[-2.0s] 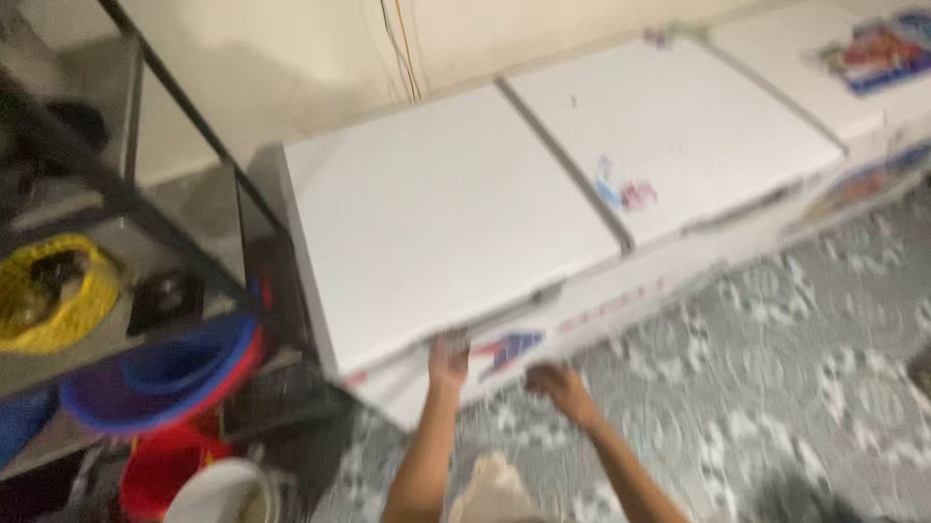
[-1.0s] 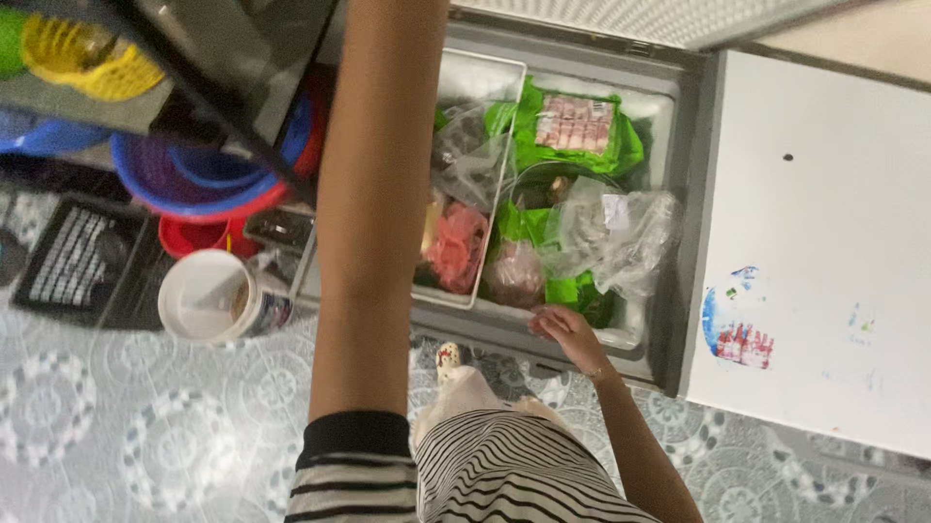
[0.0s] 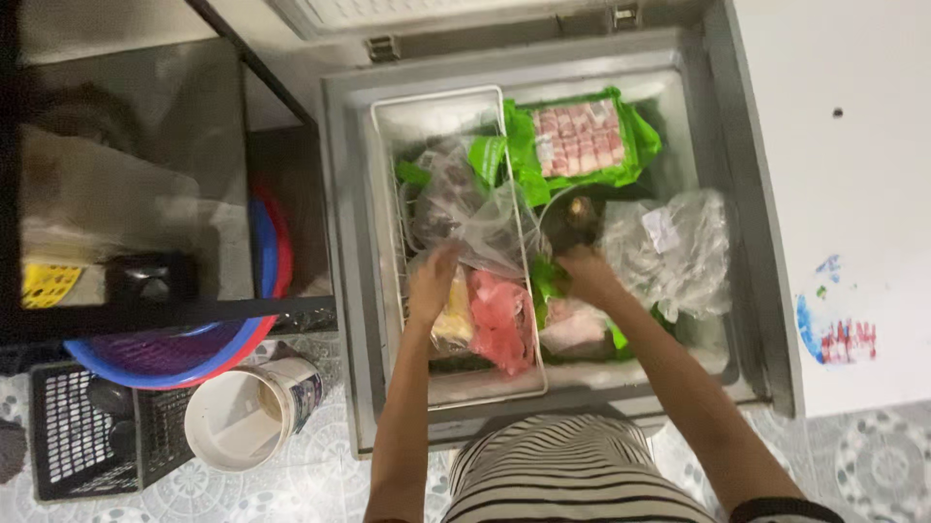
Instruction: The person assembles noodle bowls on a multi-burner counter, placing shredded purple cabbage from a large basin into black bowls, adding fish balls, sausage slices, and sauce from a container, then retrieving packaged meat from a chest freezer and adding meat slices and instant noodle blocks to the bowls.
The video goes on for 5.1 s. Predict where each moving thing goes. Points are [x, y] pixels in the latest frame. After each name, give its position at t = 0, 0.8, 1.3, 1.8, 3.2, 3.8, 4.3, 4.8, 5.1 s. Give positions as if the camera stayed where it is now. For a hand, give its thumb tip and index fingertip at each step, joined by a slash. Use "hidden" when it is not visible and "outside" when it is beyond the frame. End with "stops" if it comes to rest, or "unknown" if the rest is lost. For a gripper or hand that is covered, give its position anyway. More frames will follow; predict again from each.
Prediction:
full green meat package with torn edge: [575, 317] [597, 327] [622, 326] [804, 296] [843, 236] stops
clear plastic bag of shrimp: [666, 250] [666, 250] [666, 250] hidden [657, 265] [660, 258] [641, 256] [635, 249] [660, 261]
left hand: [456, 263]/[455, 248] [556, 294]/[549, 290] [571, 331]/[568, 318] [804, 253]/[795, 220] [635, 371]/[637, 357] [628, 290]/[626, 286] [597, 266]/[570, 252] [599, 268]/[575, 261] [604, 285]/[595, 281]
right hand: [549, 286]/[552, 260] [657, 313]/[644, 293] [644, 348]/[693, 285] [838, 286]/[865, 240] [676, 309]/[665, 290] [672, 264]/[672, 258] [674, 301]/[673, 289] [674, 325]/[666, 314] [710, 335]/[708, 310]

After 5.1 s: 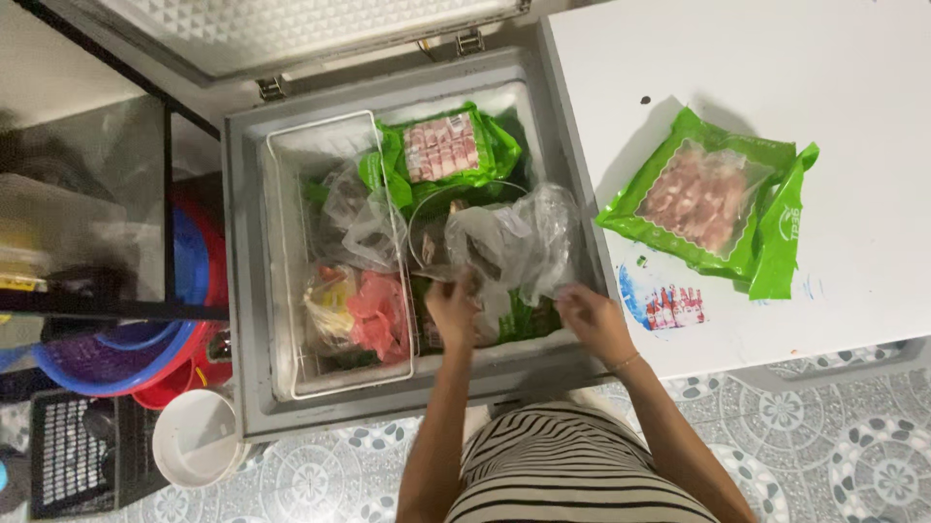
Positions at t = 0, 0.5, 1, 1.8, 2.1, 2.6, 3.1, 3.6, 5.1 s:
clear plastic bag of dark seafood: [359, 218] [359, 218] [359, 218] [353, 220] [353, 221] [347, 220] [334, 214] [329, 212] [327, 213]
gray raw shrimp: [454, 279] [484, 290] hidden hidden hidden hidden hidden hidden [631, 161]
left hand: [471, 270]/[469, 270] [499, 291]/[500, 273] [372, 265]/[362, 255] [330, 252]/[328, 244] [337, 259]/[334, 250] [327, 255]/[325, 249] [307, 239]/[308, 235] [317, 236]/[317, 224] [387, 194]/[380, 192]
right hand: [559, 308]/[557, 285] [712, 192]/[732, 180] [585, 252]/[584, 242] [351, 237]/[345, 234] [344, 230]/[338, 225] [356, 233]/[351, 228] [345, 212]/[343, 207] [329, 220]/[328, 214] [423, 232]/[418, 233]

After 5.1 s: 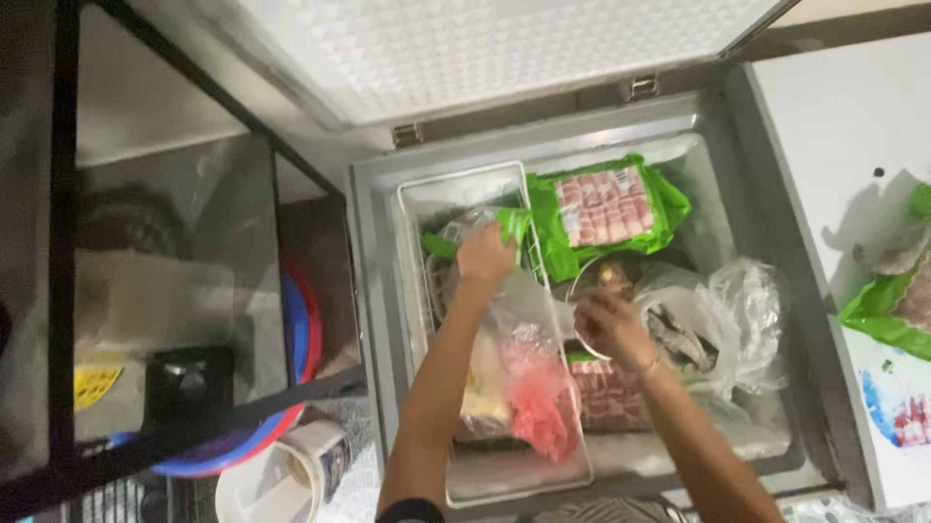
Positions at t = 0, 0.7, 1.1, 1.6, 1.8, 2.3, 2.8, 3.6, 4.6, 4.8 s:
white chest freezer lid: [516, 51] [516, 51] [516, 51] [516, 51] [516, 51] [516, 51] [516, 51] [609, 175] [556, 367] [556, 367]
half-empty green meat package with barcode: [477, 232] [441, 210] [579, 404] [678, 461] [725, 479] [859, 358] [852, 257] outside [920, 293] [846, 285]
gray raw shrimp: [887, 254] [887, 254] [887, 254] [887, 254] [887, 254] [887, 254] [887, 254] [887, 254] [818, 235] [768, 215]
left hand: [514, 249]/[501, 244] [395, 188]/[402, 179] [585, 421]/[576, 401] outside [656, 478]/[607, 419] [796, 330]/[748, 290] outside [657, 376]/[611, 359] [800, 224]/[770, 207] [779, 220]/[722, 224]
right hand: [584, 307]/[572, 305] [585, 357]/[575, 353] [562, 357]/[535, 337] [654, 411]/[623, 386] [716, 422]/[683, 391] [894, 372]/[838, 338] [881, 235]/[843, 218] outside outside/[926, 271] outside

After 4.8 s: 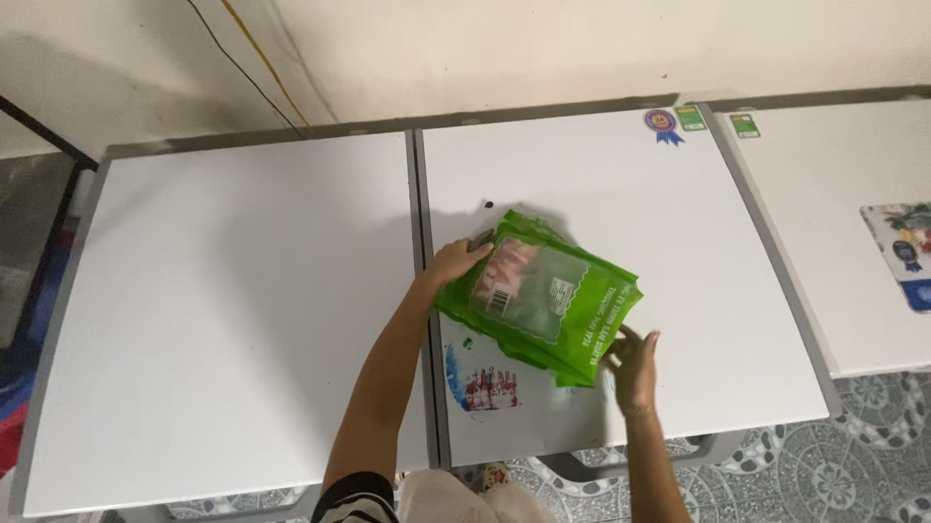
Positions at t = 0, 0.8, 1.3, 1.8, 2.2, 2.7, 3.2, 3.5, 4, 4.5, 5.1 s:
full green meat package with torn edge: [531, 230] [286, 347] outside outside hidden hidden hidden hidden hidden hidden hidden
half-empty green meat package with barcode: [541, 298] [339, 423] outside outside hidden hidden hidden hidden hidden hidden hidden
gray raw shrimp: [480, 240] [215, 441] outside outside hidden hidden hidden hidden hidden hidden hidden
left hand: [490, 245]/[471, 252] [234, 443]/[244, 442] outside outside unknown
right hand: [645, 327]/[615, 322] [383, 345]/[362, 354] outside outside unknown

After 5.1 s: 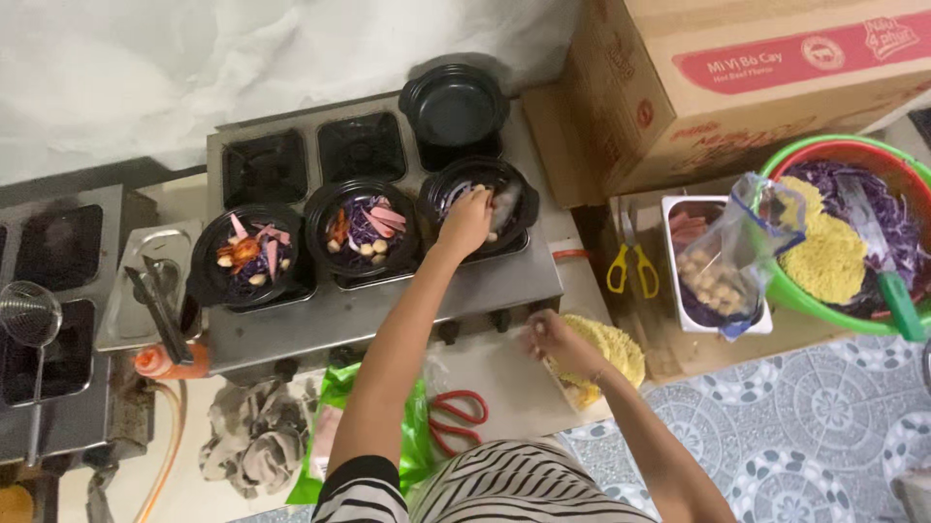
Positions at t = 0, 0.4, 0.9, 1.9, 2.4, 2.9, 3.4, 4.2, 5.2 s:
half-empty green meat package with barcode: [356, 443] [356, 443] [356, 443] [359, 463] [359, 445] [338, 477] [346, 501] stops
gray raw shrimp: [505, 203] [484, 239] stops
stack of round instant noodle blocks: [604, 353] [604, 353] [604, 353] [575, 375] [526, 393] [526, 393] [573, 407] [609, 409] [713, 356]
clear plastic tub of corn slices: [582, 392] [582, 392] [582, 392] [568, 396] [571, 427] stops
left hand: [493, 203]/[491, 193] [372, 331]/[372, 319] [364, 419]/[363, 408] [397, 441]/[393, 428] [376, 458]/[352, 438] [393, 465]/[374, 431] [541, 402]/[542, 380] [542, 408]/[540, 399] [660, 336]/[653, 316]
right hand: [533, 330]/[528, 322] [508, 286]/[504, 274] [504, 307]/[513, 302] [556, 386]/[557, 378] [455, 439]/[444, 427] [486, 437]/[480, 420] [564, 402]/[598, 371] [608, 411]/[640, 390] [689, 405]/[735, 389]

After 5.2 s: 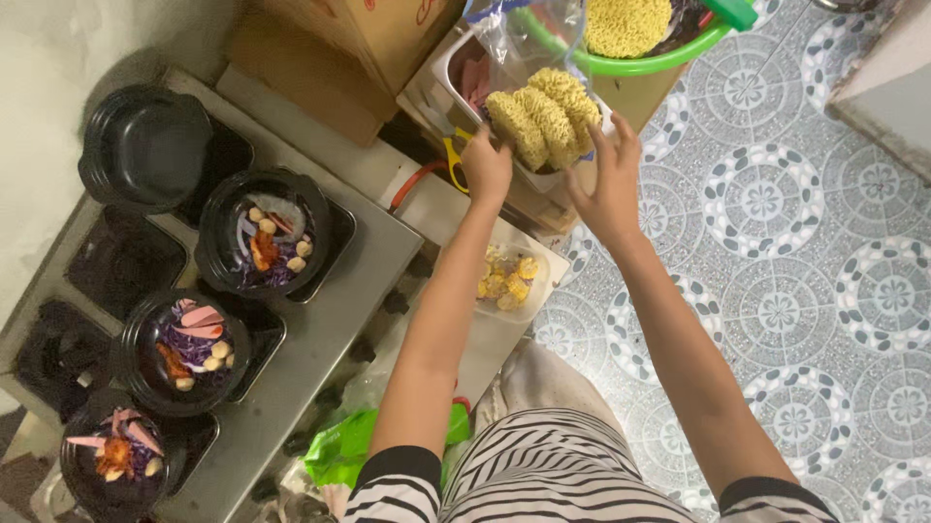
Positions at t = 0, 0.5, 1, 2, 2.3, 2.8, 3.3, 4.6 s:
clear plastic tub of corn slices: [508, 279] [508, 279] [499, 275] [486, 271] [486, 271] [486, 271] [486, 271] hidden
round yellow corn slice: hidden hidden hidden [409, 315] [410, 324] [396, 315] [418, 306] [218, 318]
round yellow corn slice: hidden hidden hidden hidden hidden [516, 289] [502, 272] [240, 277]
left hand: [508, 134]/[491, 121] [493, 125]/[487, 121] [463, 270]/[461, 261] [405, 315]/[399, 309] [404, 323]/[398, 316] [392, 315]/[387, 308] [414, 308]/[407, 301] [221, 325]/[204, 318]
right hand: [570, 178]/[592, 130] [557, 262]/[564, 239] [510, 290]/[497, 272] [519, 288]/[508, 284] [506, 286]/[503, 279] [513, 297]/[505, 282] [508, 292]/[497, 279] [243, 276]/[240, 268]

